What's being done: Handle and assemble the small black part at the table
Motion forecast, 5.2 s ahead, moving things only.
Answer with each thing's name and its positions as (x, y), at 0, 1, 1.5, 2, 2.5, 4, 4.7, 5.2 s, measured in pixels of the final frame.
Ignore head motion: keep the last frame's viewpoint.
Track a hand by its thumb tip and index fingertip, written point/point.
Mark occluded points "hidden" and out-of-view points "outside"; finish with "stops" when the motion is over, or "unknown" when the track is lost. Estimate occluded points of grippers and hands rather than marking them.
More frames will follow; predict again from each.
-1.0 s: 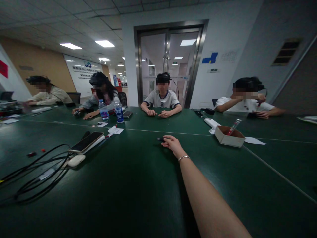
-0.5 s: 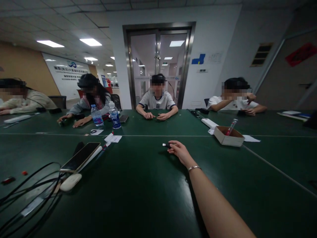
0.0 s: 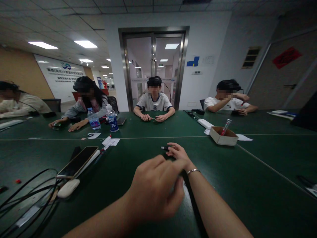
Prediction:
left hand: (178, 179)/(184, 168) (157, 148)/(157, 146) (160, 148)/(161, 144) (161, 149)/(163, 146) (161, 147)/(162, 146) (165, 152)/(165, 148) (164, 147)/(166, 148) (163, 146)/(165, 148)
right hand: (168, 148)/(168, 144) (163, 149)/(162, 148) (166, 146)/(165, 145) (167, 146)/(166, 147) (166, 147)/(165, 146) (171, 147)/(169, 150) (171, 148)/(170, 146) (171, 148)/(170, 146)

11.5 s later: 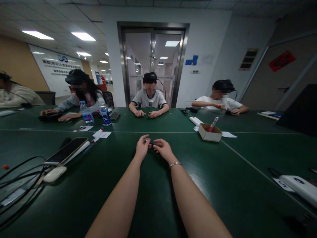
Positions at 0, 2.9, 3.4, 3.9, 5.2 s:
right hand: (153, 147)/(154, 142) (151, 144)/(151, 143) (151, 145)/(151, 143) (151, 143)/(151, 142) (154, 140)/(154, 138)

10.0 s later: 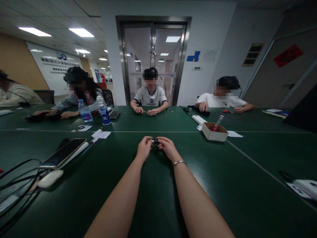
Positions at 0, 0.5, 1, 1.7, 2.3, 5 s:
small black USB drive: (156, 141) (156, 142) (155, 141) (153, 141) (154, 142) (39, 234)

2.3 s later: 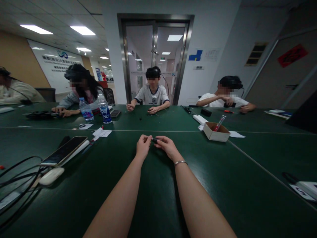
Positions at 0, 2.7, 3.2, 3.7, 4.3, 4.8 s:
small black USB drive: (155, 141) (40, 230) (116, 171) (153, 142) (157, 139) (158, 139)

